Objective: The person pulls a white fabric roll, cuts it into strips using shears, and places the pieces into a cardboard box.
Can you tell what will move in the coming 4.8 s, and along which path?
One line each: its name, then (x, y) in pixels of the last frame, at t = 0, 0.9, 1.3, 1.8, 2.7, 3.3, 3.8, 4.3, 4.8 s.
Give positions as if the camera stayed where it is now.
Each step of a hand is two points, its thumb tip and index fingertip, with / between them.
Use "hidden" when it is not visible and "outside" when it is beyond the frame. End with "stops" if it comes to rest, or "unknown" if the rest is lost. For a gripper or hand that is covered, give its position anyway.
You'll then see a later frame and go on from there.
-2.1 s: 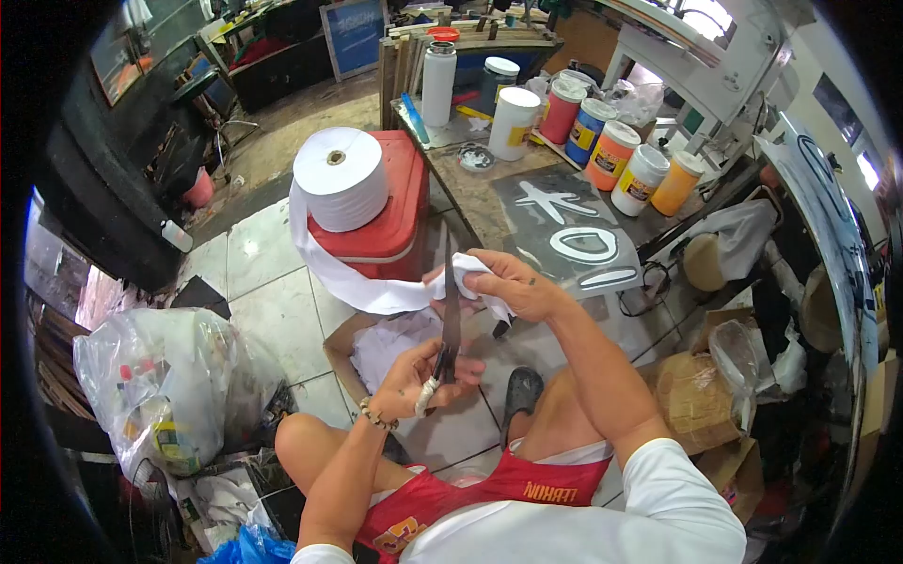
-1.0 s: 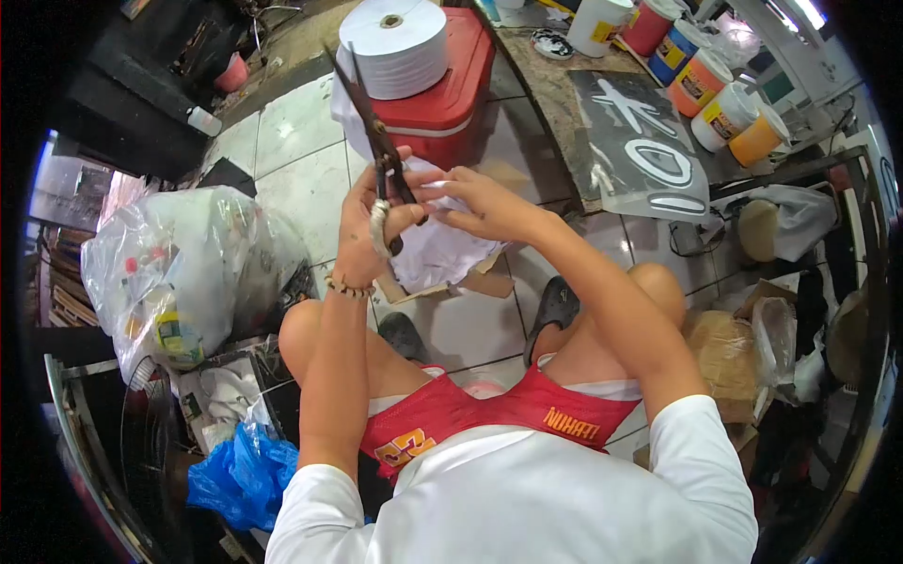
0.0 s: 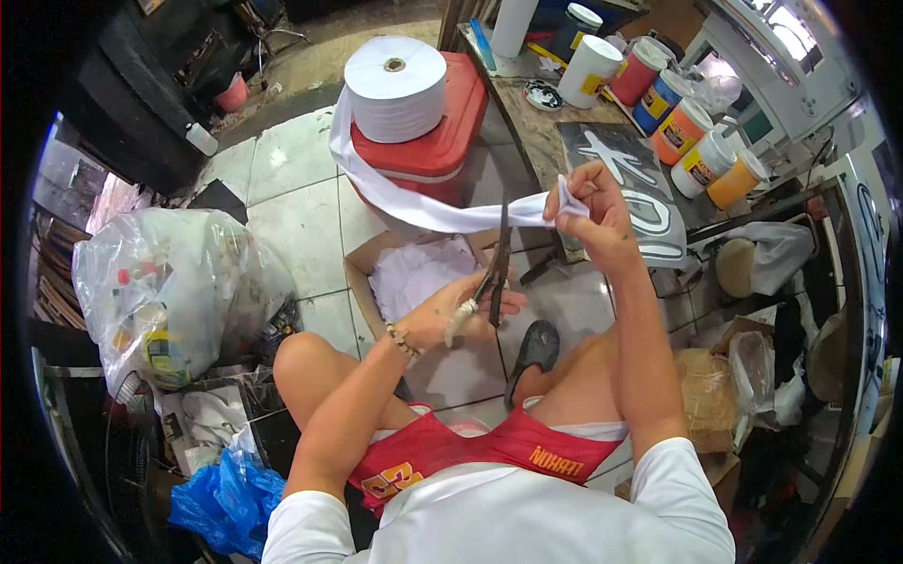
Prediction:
large metal shears: (498, 265) (492, 265) (491, 250) (483, 256) (404, 201) (486, 265) (482, 263) (494, 261) (490, 257)
long white fabric strip: (444, 219) (437, 193) (434, 184) (431, 187) (421, 195) (437, 189) (461, 195) (452, 171) (427, 162)
left hand: (498, 333)/(513, 273) (494, 322)/(507, 276) (498, 333)/(512, 260) (493, 329)/(500, 256) (431, 263)/(425, 213) (477, 338)/(496, 286) (486, 324)/(498, 256) (496, 323)/(507, 280) (493, 339)/(508, 267)
right hand: (561, 218)/(574, 185) (527, 206)/(516, 200) (518, 213)/(486, 191) (503, 235)/(472, 217) (439, 253)/(440, 245) (542, 163)/(541, 144) (569, 228)/(547, 178) (532, 202)/(521, 200) (523, 211)/(484, 188)

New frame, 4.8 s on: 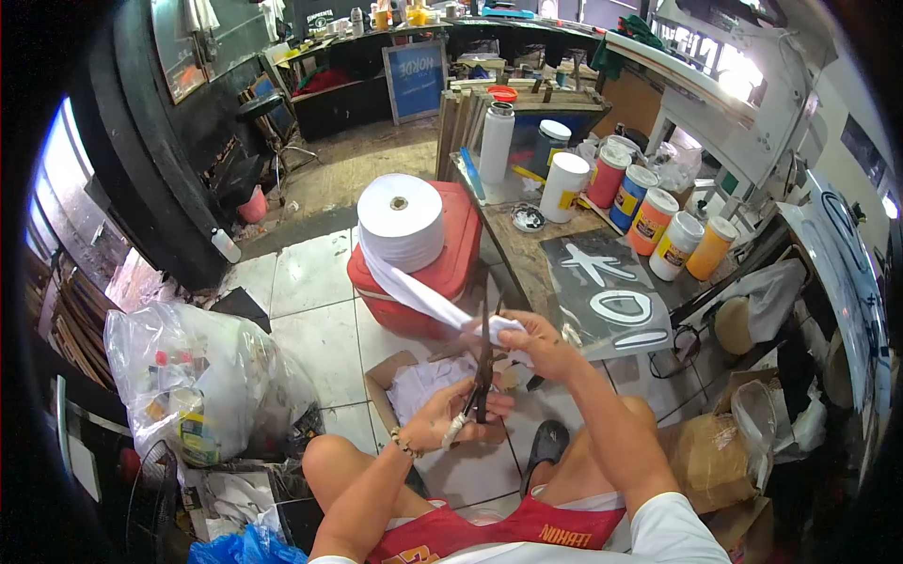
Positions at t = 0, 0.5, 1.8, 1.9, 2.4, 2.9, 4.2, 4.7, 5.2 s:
large metal shears: (483, 369) (482, 366) (447, 341) (426, 330) (371, 331) (426, 341) (468, 361) (468, 352) (465, 354)
long white fabric strip: (427, 300) (426, 301) (418, 301) (411, 301) (409, 310) (436, 315) (441, 293) (434, 292) (418, 289)
left hand: (489, 432)/(499, 376) (482, 427)/(492, 381) (464, 390)/(459, 352) (451, 378)/(439, 340) (398, 350)/(384, 320) (445, 397)/(442, 346) (468, 409)/(474, 365) (466, 412)/(476, 373) (466, 409)/(475, 364)
right hand: (501, 333)/(472, 317) (498, 330)/(475, 318) (479, 346)/(466, 334) (467, 361)/(460, 349) (438, 373)/(444, 355) (499, 345)/(499, 318) (498, 329)/(509, 329) (494, 318)/(480, 311) (487, 325)/(455, 305)

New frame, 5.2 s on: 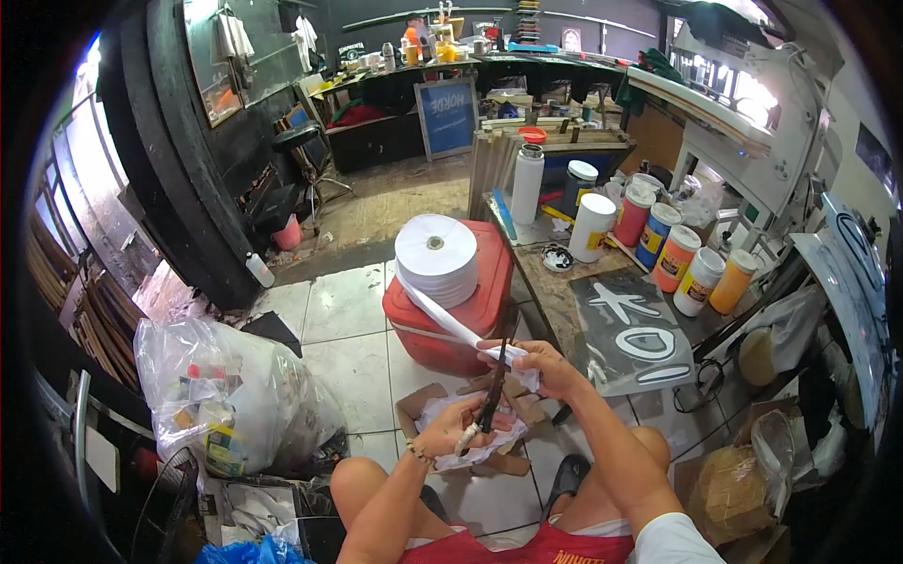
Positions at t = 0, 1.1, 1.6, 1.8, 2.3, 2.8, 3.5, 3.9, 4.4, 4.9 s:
large metal shears: (495, 388) (500, 389) (478, 383) (455, 379) (442, 360) (452, 354) (463, 388) (501, 382) (495, 399) (495, 409)
long white fabric strip: (454, 326) (454, 325) (445, 325) (443, 327) (452, 338) (446, 333) (440, 335) (448, 341) (446, 344) (447, 351)
left hand: (494, 438)/(505, 397) (503, 440)/(510, 400) (491, 424)/(492, 383) (474, 411)/(467, 369) (465, 396)/(446, 362) (466, 397)/(450, 359) (477, 405)/(461, 371) (508, 427)/(482, 399) (500, 431)/(490, 402) (461, 379)/(444, 367)
right hand: (517, 361)/(488, 342) (519, 371)/(493, 348) (514, 387)/(493, 376) (492, 407)/(491, 398) (472, 402)/(478, 391) (486, 394)/(484, 385) (482, 387)/(480, 374) (485, 375)/(485, 393) stops

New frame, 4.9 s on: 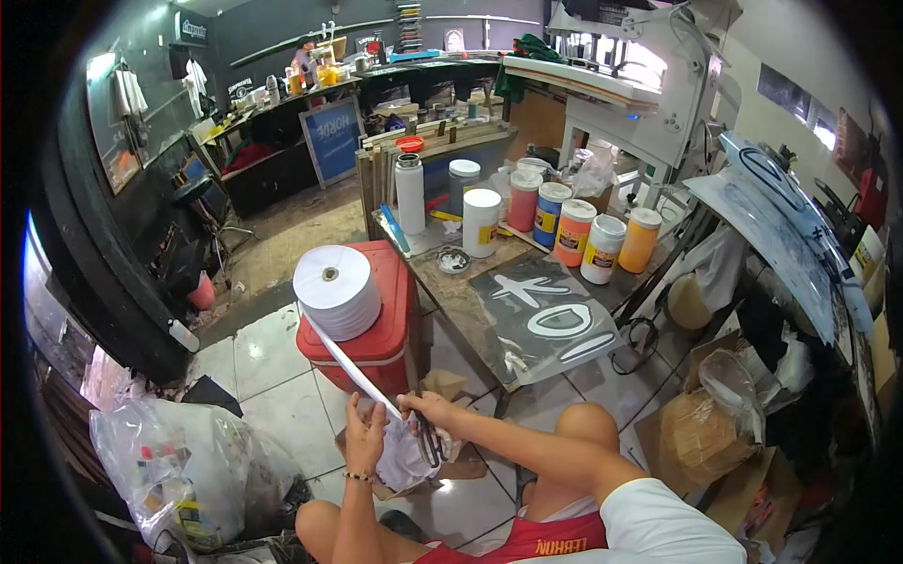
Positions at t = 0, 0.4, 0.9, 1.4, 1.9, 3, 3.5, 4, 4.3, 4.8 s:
large metal shears: (422, 423) (415, 431) (401, 415) (386, 381) (420, 356) (609, 318) (587, 300) (496, 322) (476, 348) (499, 334)
long white fabric strip: (360, 378) (353, 383) (337, 376) (324, 346) (353, 318) (451, 349) (426, 311) (460, 273) (432, 335) (486, 371)
left hand: (379, 402)/(363, 394) (353, 387)/(362, 386) (294, 311)/(304, 314) (286, 269)/(287, 268) (304, 249)/(300, 242) (266, 364)/(265, 369) (255, 209)/(254, 201) (463, 277)/(455, 250) (346, 285)/(384, 284) (247, 308)/(250, 315)
right hand: (399, 392)/(404, 411) (392, 408)/(402, 427) (379, 411)/(386, 424) (366, 379)/(368, 389) (396, 353)/(393, 358) (648, 293)/(637, 313) (587, 275)/(581, 297) (473, 302)/(459, 300) (443, 365)/(436, 353) (640, 334)/(616, 316)

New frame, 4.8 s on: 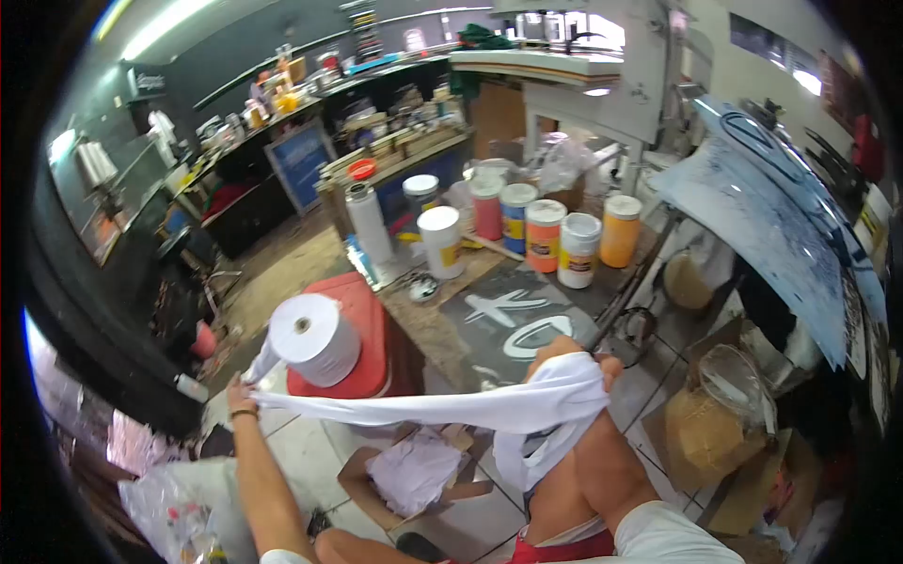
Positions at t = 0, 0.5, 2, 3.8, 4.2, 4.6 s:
large metal shears: (449, 389) (472, 370) (433, 415) (384, 415) stops
long white fabric strip: (459, 409) (412, 364) (347, 381) (320, 351) (305, 367) (349, 385)
left hand: (236, 364)/(240, 370) (331, 295)/(334, 266) (225, 295)/(231, 289) (193, 193)/(186, 182) (206, 197)/(203, 191) (292, 327)/(288, 308)
right hand: (599, 386)/(568, 369) (446, 355)/(429, 358) (395, 414)/(395, 415) (362, 414)/(361, 415) (361, 412)/(367, 414) (356, 408)/(362, 411)

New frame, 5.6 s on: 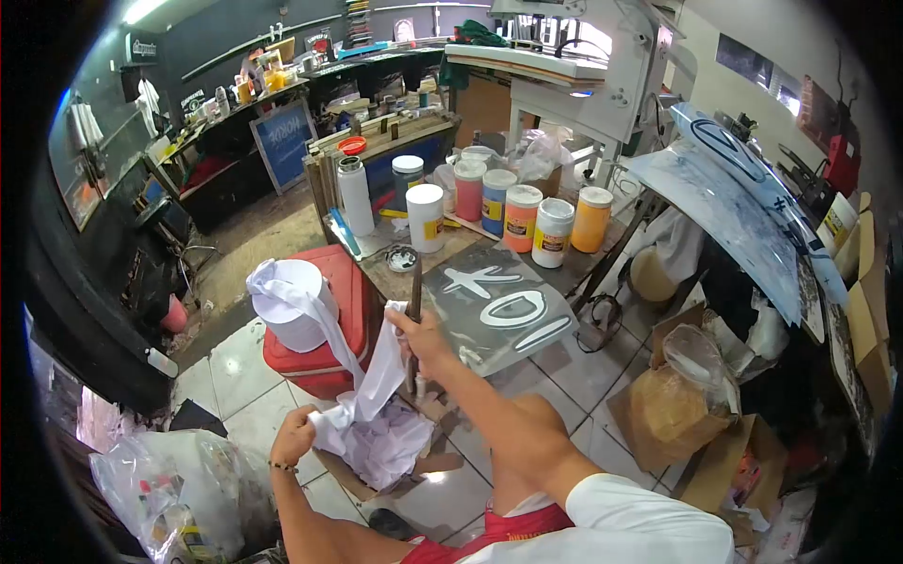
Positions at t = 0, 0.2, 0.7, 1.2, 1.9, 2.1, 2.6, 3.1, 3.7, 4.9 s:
large metal shears: (413, 324) (424, 334) (422, 338) (391, 387) (405, 459) (407, 442) (405, 414) (398, 413) (388, 406) (379, 412)
long white fabric strip: (370, 392) (362, 406) (330, 331) (333, 337) (363, 332) (364, 352) (365, 369) (351, 354) (350, 343) (347, 370)
left hand: (315, 415)/(322, 414) (279, 341)/(283, 330) (290, 311)/(292, 299) (397, 436)/(387, 409) (405, 496)/(405, 462) (416, 483)/(417, 444) (414, 453)/(412, 408) (412, 461)/(412, 423) (408, 458)/(401, 416) (396, 457)/(386, 411)
right hand: (389, 306)/(396, 317) (392, 329)/(400, 326) (389, 330)/(386, 337) (367, 358)/(367, 366) (412, 321)/(412, 326) (421, 316)/(416, 334) (414, 363)/(422, 375) (395, 364)/(379, 351) (385, 372)/(371, 368) (376, 389)/(362, 391)

